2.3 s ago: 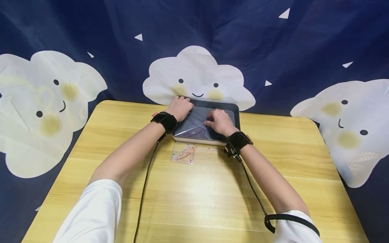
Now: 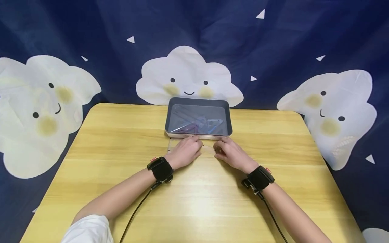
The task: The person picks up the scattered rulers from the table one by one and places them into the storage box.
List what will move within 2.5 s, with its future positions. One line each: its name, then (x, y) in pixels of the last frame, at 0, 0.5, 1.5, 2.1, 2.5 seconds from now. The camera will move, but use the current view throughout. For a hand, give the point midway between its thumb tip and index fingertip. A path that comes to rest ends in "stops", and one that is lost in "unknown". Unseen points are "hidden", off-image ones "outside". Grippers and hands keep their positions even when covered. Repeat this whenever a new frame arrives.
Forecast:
clear straight ruler: (208, 148) (208, 156) (209, 139) (202, 118) (201, 111)
left hand: (200, 152) (201, 155) (204, 139) (194, 117) (193, 108)
right hand: (215, 152) (215, 159) (218, 144) (209, 122) (207, 116)

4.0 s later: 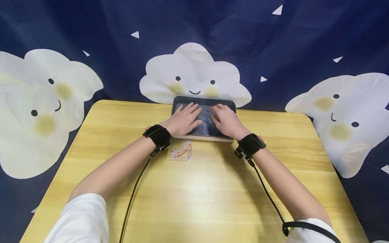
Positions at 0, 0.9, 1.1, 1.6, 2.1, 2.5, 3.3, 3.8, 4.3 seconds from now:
pink transparent triangle ruler: (184, 154) (184, 154) (185, 149) (183, 154) (187, 163) (189, 165) (191, 168) (199, 165) (214, 157)
left hand: (201, 114) (185, 145) (184, 151) (182, 158) (186, 170) (187, 170) (187, 175) (197, 167) (210, 159)
right hand: (210, 113) (193, 144) (189, 149) (186, 156) (190, 167) (192, 168) (194, 171) (204, 166) (219, 156)

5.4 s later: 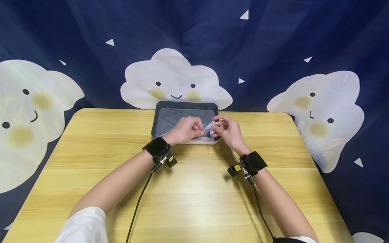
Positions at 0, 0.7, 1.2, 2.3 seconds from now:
pink transparent triangle ruler: (208, 132) (207, 122) (208, 118) (207, 116)
left hand: (202, 133) (200, 122) (202, 116) (202, 118)
right hand: (213, 123) (212, 116) (213, 111) (207, 116)

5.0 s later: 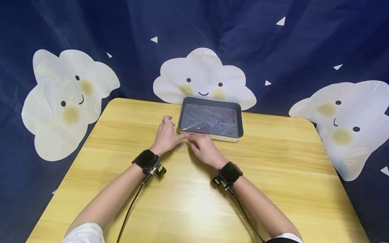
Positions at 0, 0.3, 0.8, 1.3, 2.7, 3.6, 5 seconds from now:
clear bluish triangle ruler: (182, 144) (182, 144) (184, 148) (186, 151) (201, 146) (216, 135) (226, 116)
left hand: (179, 126) (179, 136) (183, 148) (182, 154) (197, 145) (212, 135) (217, 121)
right hand: (188, 141) (188, 147) (187, 149) (188, 153) (203, 150) (217, 139) (229, 122)

